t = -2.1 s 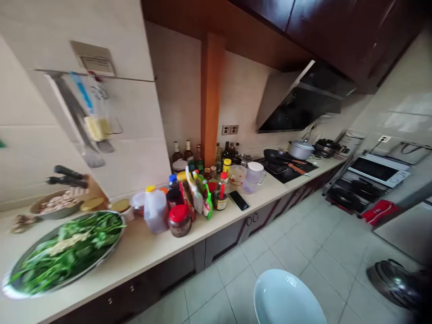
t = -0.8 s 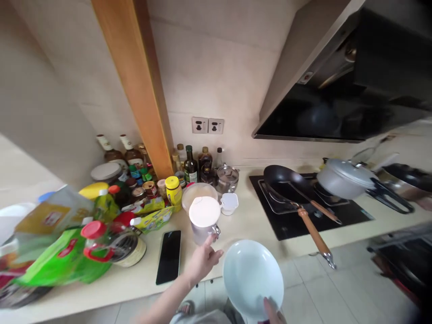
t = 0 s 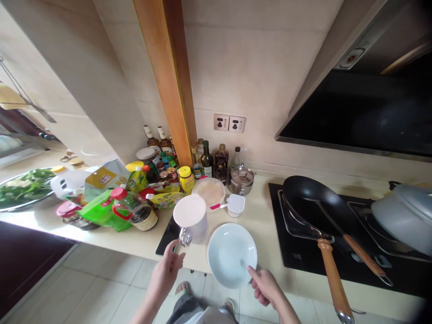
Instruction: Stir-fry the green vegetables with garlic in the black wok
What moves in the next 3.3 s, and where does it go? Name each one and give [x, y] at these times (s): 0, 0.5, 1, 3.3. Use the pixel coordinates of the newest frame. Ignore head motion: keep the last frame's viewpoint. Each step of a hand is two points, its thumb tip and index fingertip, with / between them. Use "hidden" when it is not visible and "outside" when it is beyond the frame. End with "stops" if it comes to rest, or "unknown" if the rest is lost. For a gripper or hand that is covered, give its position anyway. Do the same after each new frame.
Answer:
left hand: [181, 253]/[179, 244] [166, 288]/[162, 274] [171, 281]/[169, 268] outside
right hand: [246, 262]/[251, 279] [227, 208]/[242, 196] [250, 213]/[252, 203] [27, 200]/[43, 202]

